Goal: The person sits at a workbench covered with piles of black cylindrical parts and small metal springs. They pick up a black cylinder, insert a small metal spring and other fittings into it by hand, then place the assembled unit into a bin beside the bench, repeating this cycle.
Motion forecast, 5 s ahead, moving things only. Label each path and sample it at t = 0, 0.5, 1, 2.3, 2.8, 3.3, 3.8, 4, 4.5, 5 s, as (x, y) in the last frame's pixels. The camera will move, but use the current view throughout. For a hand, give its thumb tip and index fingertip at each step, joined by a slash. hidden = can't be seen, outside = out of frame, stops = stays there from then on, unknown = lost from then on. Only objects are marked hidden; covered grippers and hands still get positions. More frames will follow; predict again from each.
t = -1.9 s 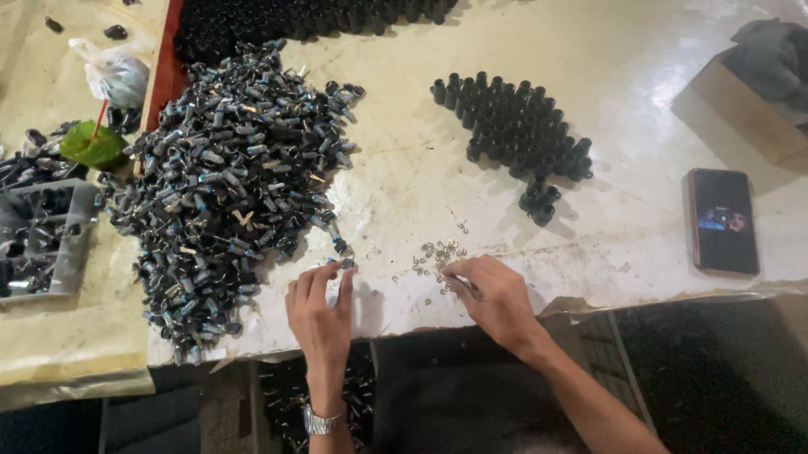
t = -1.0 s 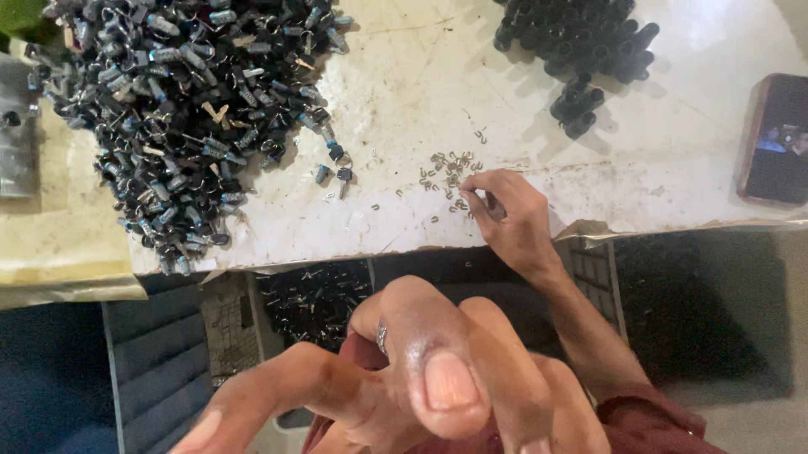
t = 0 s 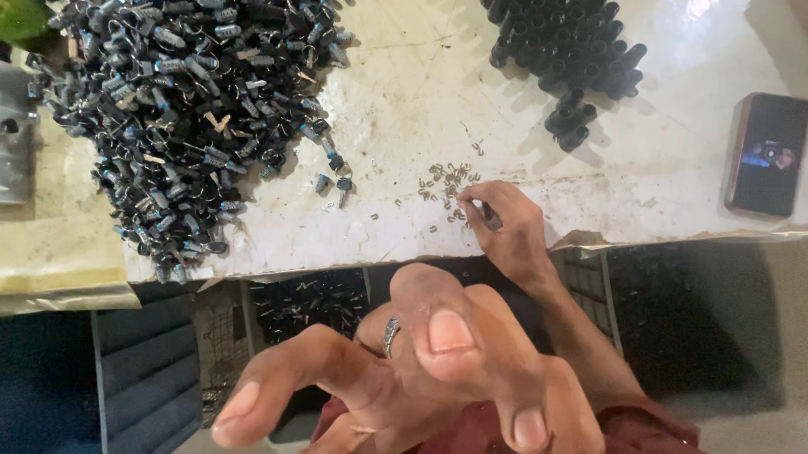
left hand: (274, 404)/(275, 367) (284, 424)/(278, 375) (292, 444)/(278, 387) (335, 384)/(320, 386) (348, 379)/(325, 411) (354, 365)/(312, 421) (343, 369)/(307, 408) (350, 367)/(317, 410) (339, 372)/(316, 411) (286, 409)/(278, 450)

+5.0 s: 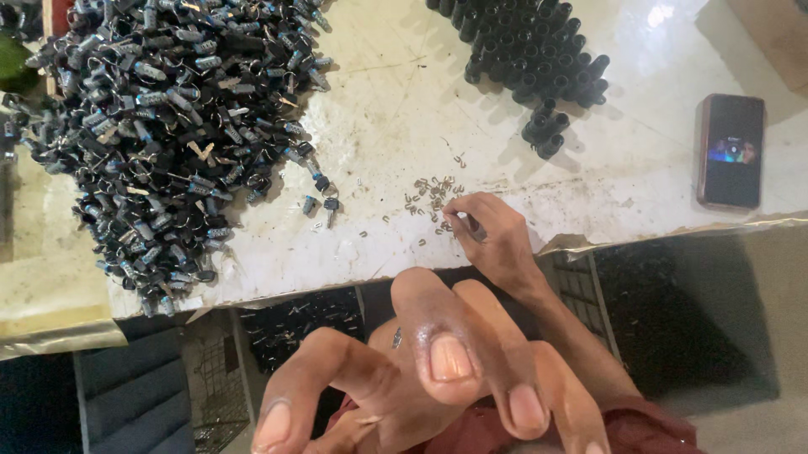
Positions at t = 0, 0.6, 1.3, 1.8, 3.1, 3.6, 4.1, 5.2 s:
small keyless silver-blue lock cylinder: (309, 206) (309, 206) (309, 206) (309, 206) (309, 206) (309, 206) (341, 206) hidden
left hand: (287, 425)/outside (259, 440)/outside (287, 443)/(303, 447) outside unknown
right hand: (450, 218)/(452, 210) (452, 220)/(451, 209) (451, 221)/(452, 211) (451, 222)/(452, 213) (452, 224)/(454, 218) (456, 234)/(457, 219) (447, 227)/(449, 215) (451, 229)/(453, 220)

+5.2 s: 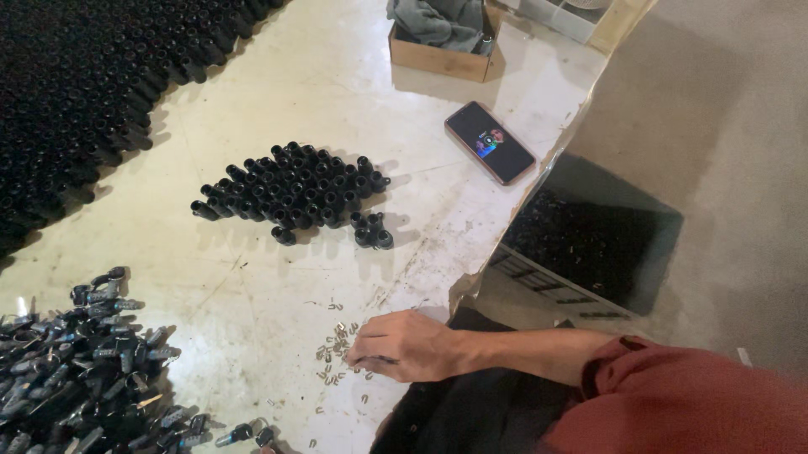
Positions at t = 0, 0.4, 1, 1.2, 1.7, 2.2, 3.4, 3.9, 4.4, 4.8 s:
silver-blue lock cylinder with black keys: (240, 434) (240, 434) (240, 434) (240, 434) (240, 434) (227, 428) (284, 439) (390, 409) (431, 439) (426, 395)
small keyless silver-blue lock cylinder: hidden hidden outside (263, 447) hidden hidden hidden hidden hidden hidden
right hand: (360, 371)/(355, 362) (361, 370)/(354, 362) (360, 370)/(354, 361) (355, 366)/(345, 361) (354, 363)/(333, 357) (348, 367)/(334, 366) (363, 359)/(357, 354) (393, 397)/(389, 391) (436, 434)/(417, 433) (432, 401)/(425, 397)

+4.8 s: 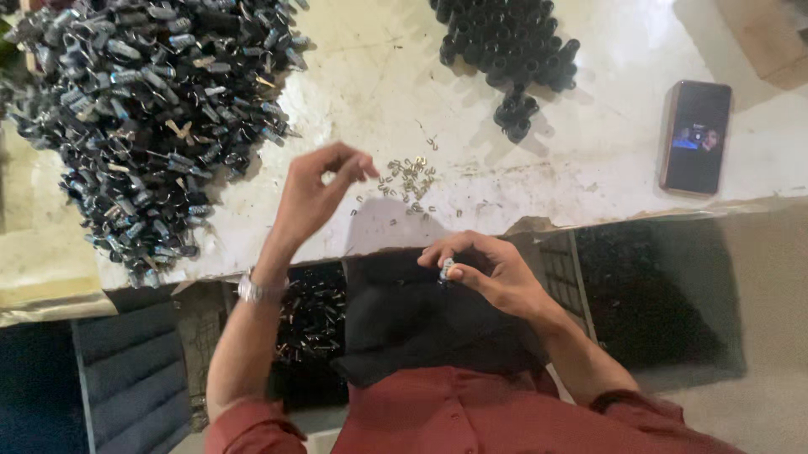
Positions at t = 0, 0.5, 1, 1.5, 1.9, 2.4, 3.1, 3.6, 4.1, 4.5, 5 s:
silver-blue lock cylinder with black keys: (448, 267) (494, 246) (479, 214) (431, 239) hidden hidden hidden hidden hidden hidden hidden
black cylindrical housing: outside outside (395, 158) (412, 236) hidden hidden hidden hidden hidden hidden hidden
left hand: (369, 165)/(373, 168) outside (406, 159)/(411, 137) (410, 251)/(410, 215) (418, 264)/(428, 229) (375, 294)/(344, 226) (292, 115)/(292, 101) (284, 164)/(297, 130) (290, 147)/(279, 120) (273, 137)/(262, 127) (607, 415)/(624, 423)
right hand: (451, 274)/(447, 268) (504, 254)/(486, 244) (486, 224)/(480, 211) (440, 252)/(437, 241) (449, 281)/(437, 263) (415, 263)/(408, 251) (422, 192)/(424, 182) (418, 212)/(405, 196) (416, 219)/(412, 206) (408, 219)/(413, 209) (412, 241)/(400, 224)

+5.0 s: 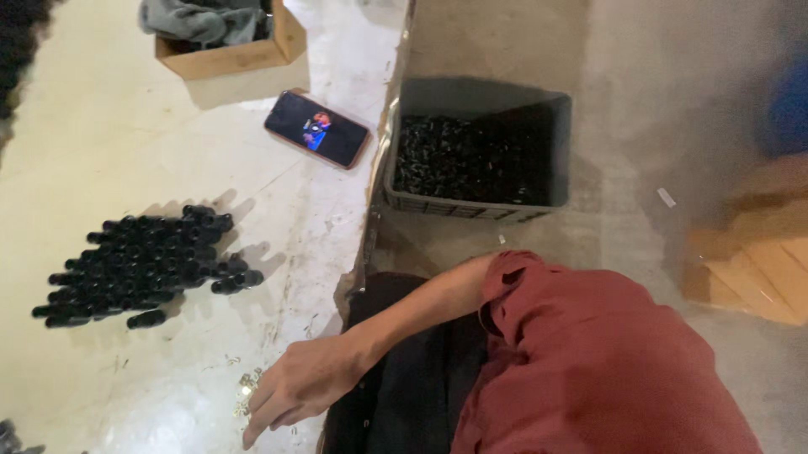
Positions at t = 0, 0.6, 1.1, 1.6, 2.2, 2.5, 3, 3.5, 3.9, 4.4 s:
silver-blue lock cylinder with black keys: hidden hidden hidden hidden hidden hidden (299, 441) (323, 353) (314, 328) (300, 354)
left hand: (500, 297)/(514, 281) (534, 291)/(549, 281) (532, 296)/(551, 280) (525, 306)/(541, 286) (537, 315)/(556, 286) (536, 319)/(555, 283) (465, 343)/(469, 313) (129, 407)/(126, 400) (42, 337)/(6, 334) outside
right hand: (284, 430)/(260, 440) (289, 434)/(271, 438) (277, 424)/(257, 425) (279, 447)/(259, 445) (318, 421)/(300, 412) (312, 426)/(291, 422) (307, 432)/(303, 427) (319, 351)/(318, 353) (323, 341)/(294, 326) (311, 368)/(279, 356)

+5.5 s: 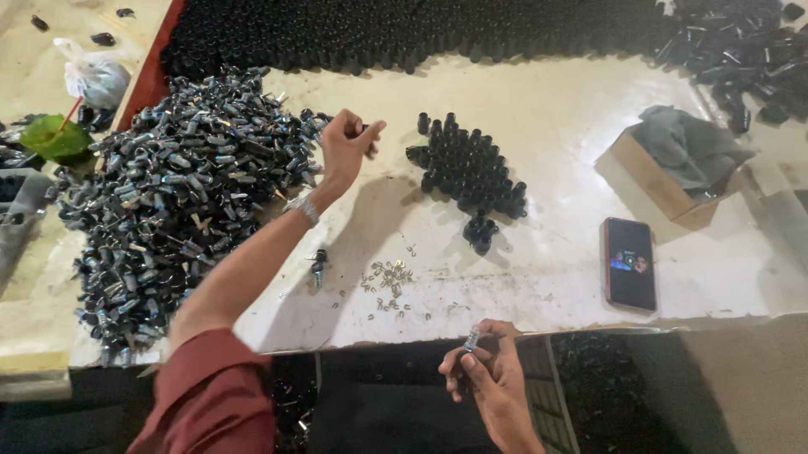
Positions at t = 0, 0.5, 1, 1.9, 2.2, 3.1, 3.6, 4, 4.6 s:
silver-blue lock cylinder with black keys: (471, 342) (435, 358) (397, 375) hidden hidden hidden hidden hidden hidden
black cylindrical housing: (364, 130) (373, 240) (385, 371) hidden hidden hidden hidden hidden hidden
silver-blue lock cylinder with black keys: (318, 267) (318, 267) (318, 267) (325, 265) hidden hidden (317, 293) (314, 290) (300, 277)
left hand: (385, 124)/(363, 135) (375, 351)/(373, 326) (375, 375)/(361, 324) (312, 281)/(317, 255) (320, 277)/(312, 268) (308, 276)/(306, 259) (325, 297)/(316, 274) (301, 301)/(297, 288) (297, 278)/(287, 272)
right hand: (467, 353)/(476, 328) (398, 345)/(401, 331) (410, 363)/(405, 347) (412, 291)/(406, 283) (426, 295)/(424, 285) (496, 336)/(502, 323) (399, 316)/(395, 292) (405, 309)/(400, 296) (407, 293)/(403, 285)

